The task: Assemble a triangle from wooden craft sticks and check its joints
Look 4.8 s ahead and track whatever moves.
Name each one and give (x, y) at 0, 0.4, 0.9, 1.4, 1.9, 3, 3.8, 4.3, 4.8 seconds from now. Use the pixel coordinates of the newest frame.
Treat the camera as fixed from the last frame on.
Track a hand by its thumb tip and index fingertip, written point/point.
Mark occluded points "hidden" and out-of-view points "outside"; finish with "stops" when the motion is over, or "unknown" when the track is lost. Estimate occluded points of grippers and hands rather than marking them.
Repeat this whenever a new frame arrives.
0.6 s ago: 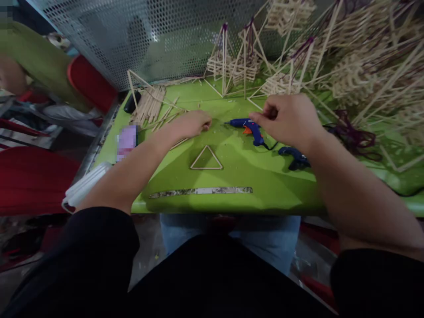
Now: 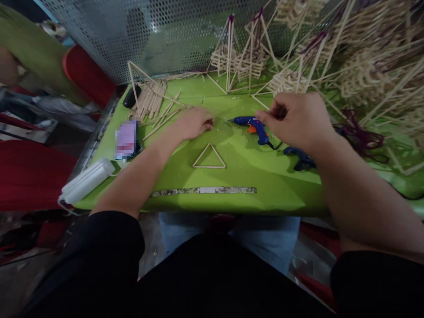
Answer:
left hand: (210, 126)/(212, 127) (201, 126)/(207, 129) (210, 125)/(211, 127) (209, 127)/(211, 127) (207, 126)/(209, 128) (207, 126)/(210, 128) (206, 125)/(207, 126) (209, 125)/(211, 127) (204, 124)/(207, 126)
right hand: (257, 114)/(277, 120) (256, 115)/(272, 123) (254, 117)/(267, 125) (252, 121)/(269, 126) (254, 118)/(271, 125) (251, 122)/(271, 127) stops

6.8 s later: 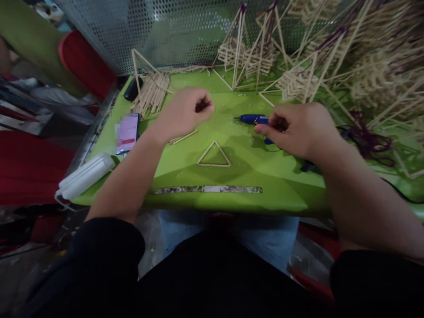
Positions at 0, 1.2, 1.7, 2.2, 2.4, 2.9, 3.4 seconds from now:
left hand: (211, 108)/(209, 113) (239, 187)/(247, 181) (232, 170)/(239, 173) (226, 166)/(233, 160) (227, 151)/(220, 152) (208, 114)/(201, 124) (209, 116)/(203, 123)

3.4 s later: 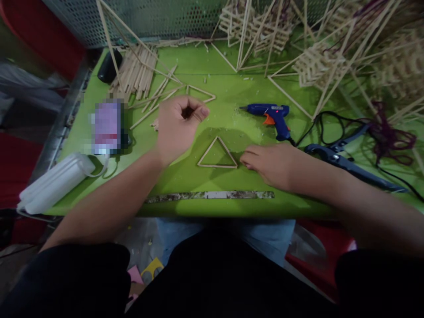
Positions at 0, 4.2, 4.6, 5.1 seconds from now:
left hand: (214, 106)/(205, 115) (210, 134)/(217, 136) (213, 138)/(214, 140) (212, 138)/(219, 138)

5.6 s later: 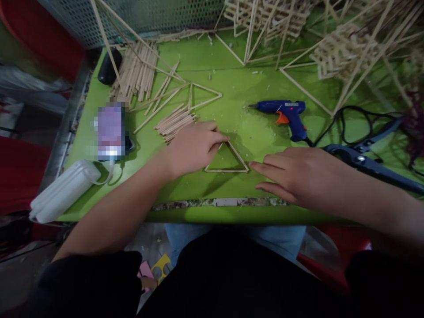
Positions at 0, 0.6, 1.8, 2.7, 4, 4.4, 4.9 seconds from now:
left hand: (219, 142)/(229, 140) (225, 137)/(228, 138) (236, 142)/(230, 142) (234, 143)/(231, 141) (241, 149)/(232, 144) (239, 152)/(231, 145) (242, 143)/(235, 139)
right hand: (259, 183)/(254, 172) (260, 180)/(258, 171) (247, 174)/(250, 176) (246, 176)/(252, 175) (247, 174)/(248, 175) (246, 174)/(248, 176) (248, 170)/(250, 173)

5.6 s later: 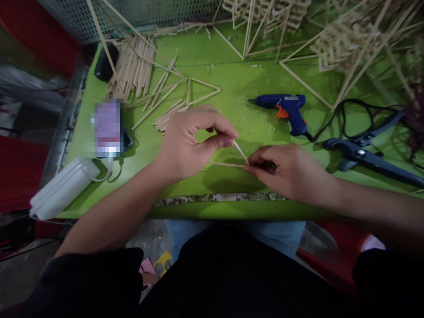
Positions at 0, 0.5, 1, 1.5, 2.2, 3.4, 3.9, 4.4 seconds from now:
small wooden stick triangle: (231, 156) (230, 158) (230, 158) (232, 155) (248, 129) (273, 101) (274, 96) (276, 102)
left hand: (240, 137)/(235, 142) (239, 139)/(241, 146) (238, 139)/(241, 136) (244, 141)/(235, 123) (208, 100)/(205, 99) (233, 122)/(223, 129) stops
right hand: (248, 166)/(248, 169) (249, 167)/(248, 170) (248, 168)/(246, 170) (249, 165)/(249, 168) (261, 151)/(263, 154) (280, 135)/(288, 139) (277, 128)/(278, 130) (277, 131)/(273, 138)

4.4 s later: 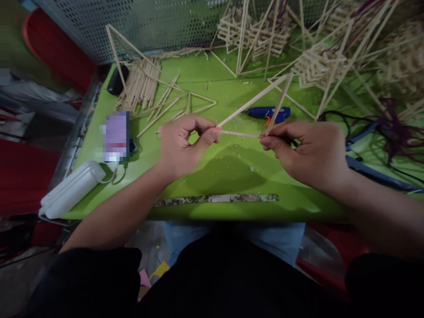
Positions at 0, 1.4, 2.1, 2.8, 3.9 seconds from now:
left hand: (222, 130)/(217, 135) (226, 137)/(219, 141) (220, 141)/(221, 140) (230, 135)/(223, 139) (231, 140)/(223, 139)
right hand: (263, 138)/(260, 144) (269, 139)/(271, 148) (270, 139)/(271, 147) (273, 135)/(274, 143) (276, 132)/(276, 142)

